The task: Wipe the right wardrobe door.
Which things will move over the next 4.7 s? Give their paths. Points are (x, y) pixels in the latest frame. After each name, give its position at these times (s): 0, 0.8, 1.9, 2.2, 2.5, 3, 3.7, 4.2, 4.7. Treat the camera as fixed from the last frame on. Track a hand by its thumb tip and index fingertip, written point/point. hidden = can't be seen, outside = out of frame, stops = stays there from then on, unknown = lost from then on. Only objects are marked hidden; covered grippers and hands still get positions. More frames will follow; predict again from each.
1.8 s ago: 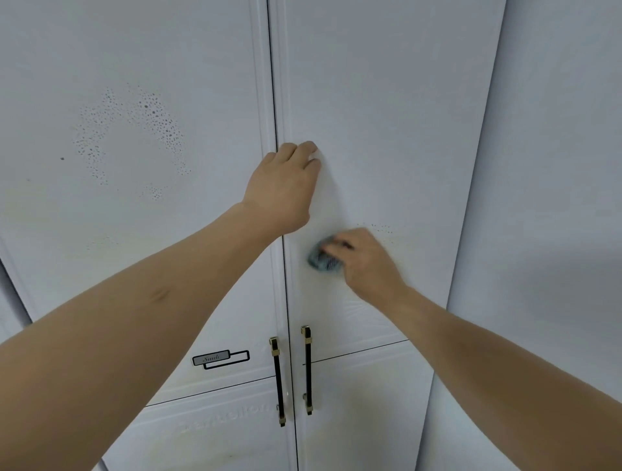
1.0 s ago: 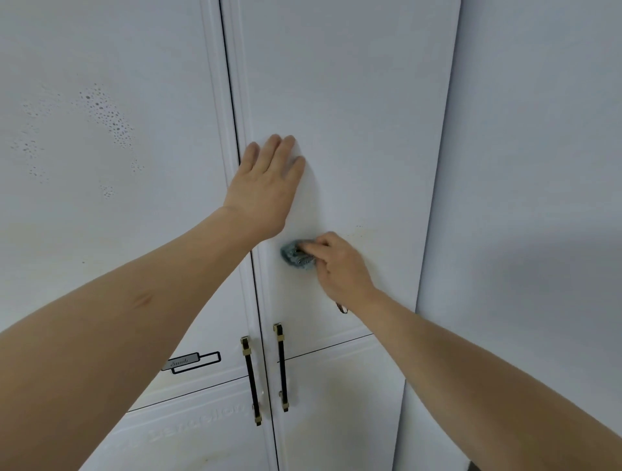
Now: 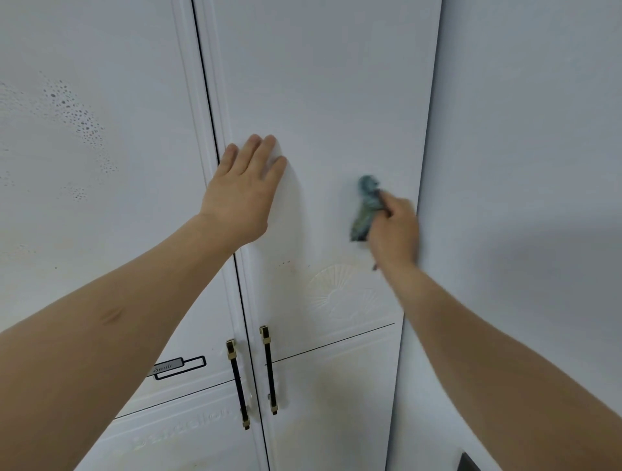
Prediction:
teal cleaning cloth: (367, 204) (294, 190) (312, 181) (299, 307) (362, 211) (321, 294) (331, 299) (391, 240) (393, 245)
left hand: (251, 205)/(275, 153) (254, 197)/(275, 149) (242, 222)/(262, 191) (256, 229)/(268, 195) (283, 260)/(277, 186) (282, 252)/(306, 198) (311, 263)/(332, 208) (309, 266)/(334, 217) (312, 264)/(332, 216)
right hand: (381, 210)/(372, 195) (312, 211)/(303, 185) (331, 189)/(321, 174) (321, 299)/(302, 291) (380, 215)/(370, 195) (339, 312)/(323, 299) (349, 316)/(335, 306) (404, 262)/(396, 245) (396, 258)/(391, 249)

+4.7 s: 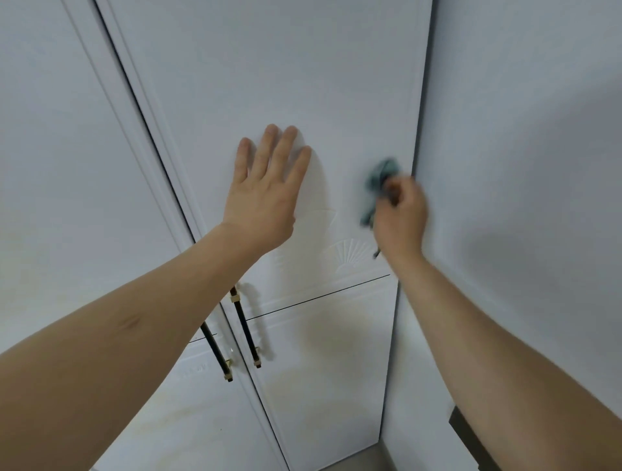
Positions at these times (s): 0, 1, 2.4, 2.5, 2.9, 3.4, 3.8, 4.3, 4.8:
teal cleaning cloth: (381, 185) (250, 246) (376, 280) (362, 286) (310, 313) (326, 308) (356, 301) (306, 296) (282, 335)
left hand: (280, 212)/(299, 148) (202, 263)/(225, 239) (271, 295)/(272, 297) (278, 299)/(281, 296) (282, 319)/(290, 304) (259, 326)/(254, 323) (244, 329)/(239, 334) (243, 342)/(247, 337) (252, 338)/(249, 335)
right hand: (385, 200)/(378, 189) (268, 262)/(251, 245) (376, 299)/(375, 282) (359, 306)/(360, 289) (318, 330)/(310, 312) (326, 328)/(323, 314) (355, 309)/(357, 299) (310, 315)/(307, 297) (292, 351)/(283, 332)

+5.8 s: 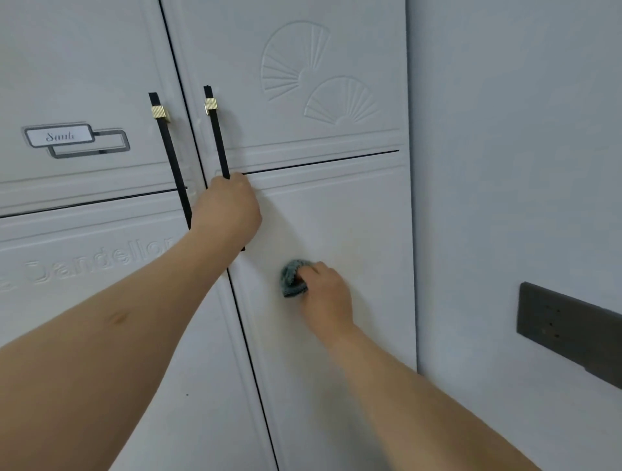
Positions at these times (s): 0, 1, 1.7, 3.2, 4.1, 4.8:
teal cleaning cloth: (294, 277) (324, 267) (350, 264) (355, 197) (305, 297) (280, 380)
left hand: (232, 205)/(234, 195) (262, 224)/(262, 230) (302, 229)/(306, 177) (309, 229)/(310, 177) (258, 265)/(270, 234) (260, 257)/(271, 231)
right hand: (312, 299)/(297, 279) (345, 280)/(326, 265) (362, 282)/(356, 272) (359, 216)/(355, 195) (324, 295)/(309, 287) (301, 390)/(284, 384)

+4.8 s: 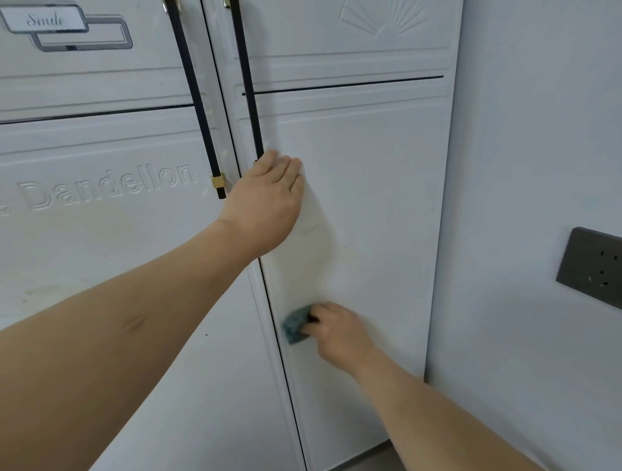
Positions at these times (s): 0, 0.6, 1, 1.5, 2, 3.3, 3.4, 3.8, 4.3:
teal cleaning cloth: (297, 324) (342, 217) (343, 306) (327, 272) (430, 241) (371, 330) (341, 344) (311, 372) (339, 372)
left hand: (287, 190)/(296, 164) (294, 212)/(301, 172) (303, 242)/(314, 208) (304, 243)/(313, 209) (308, 272)/(323, 235) (323, 284)/(331, 263) (318, 286)/(330, 263) (302, 318)/(329, 300) (339, 349)/(344, 336)
right hand: (319, 334)/(302, 328) (349, 238)/(342, 224) (361, 313)/(346, 304) (334, 293)/(326, 276) (429, 260)/(429, 239) (374, 349)/(369, 335) (346, 365)/(341, 347) (318, 378)/(309, 362) (344, 362)/(343, 340)

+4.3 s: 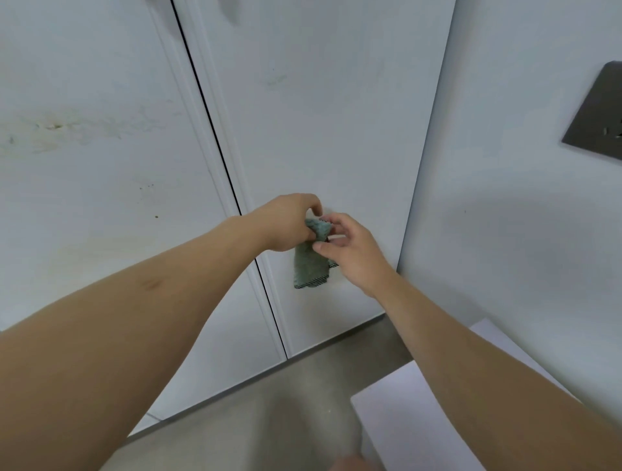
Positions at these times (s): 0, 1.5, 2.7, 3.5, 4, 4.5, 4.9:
teal cleaning cloth: (313, 254) (362, 239) (315, 111) (351, 205) (344, 237) (325, 247) (321, 267)
left hand: (313, 231)/(318, 219) (329, 181)/(318, 206) (264, 158)/(270, 170) (293, 207)/(296, 197) (289, 208)/(296, 200) (287, 219)/(303, 206) (288, 239)/(299, 222)
right hand: (318, 244)/(318, 223) (368, 233)/(368, 224) (288, 133)/(284, 118) (343, 222)/(342, 206) (352, 245)/(350, 230) (316, 259)/(321, 242) (329, 277)/(327, 261)

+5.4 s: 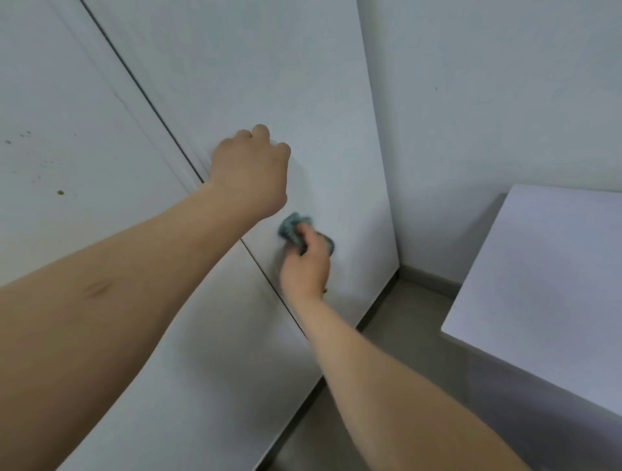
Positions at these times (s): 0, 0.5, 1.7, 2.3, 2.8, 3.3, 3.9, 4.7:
teal cleaning cloth: (298, 231) (332, 130) (384, 217) (330, 171) (277, 243) (328, 285) (282, 115) hidden
left hand: (262, 180)/(267, 162) (294, 135)/(299, 124) (294, 160)/(322, 105) (293, 157)/(298, 153) (267, 190)/(273, 183) (267, 186)/(277, 183) (273, 45)/(283, 41) unknown
right hand: (293, 246)/(291, 226) (324, 156)/(315, 134) (373, 203)/(380, 205) (294, 186)/(282, 171) (260, 257)/(251, 238) (313, 296)/(315, 287) (279, 112)/(271, 85) unknown

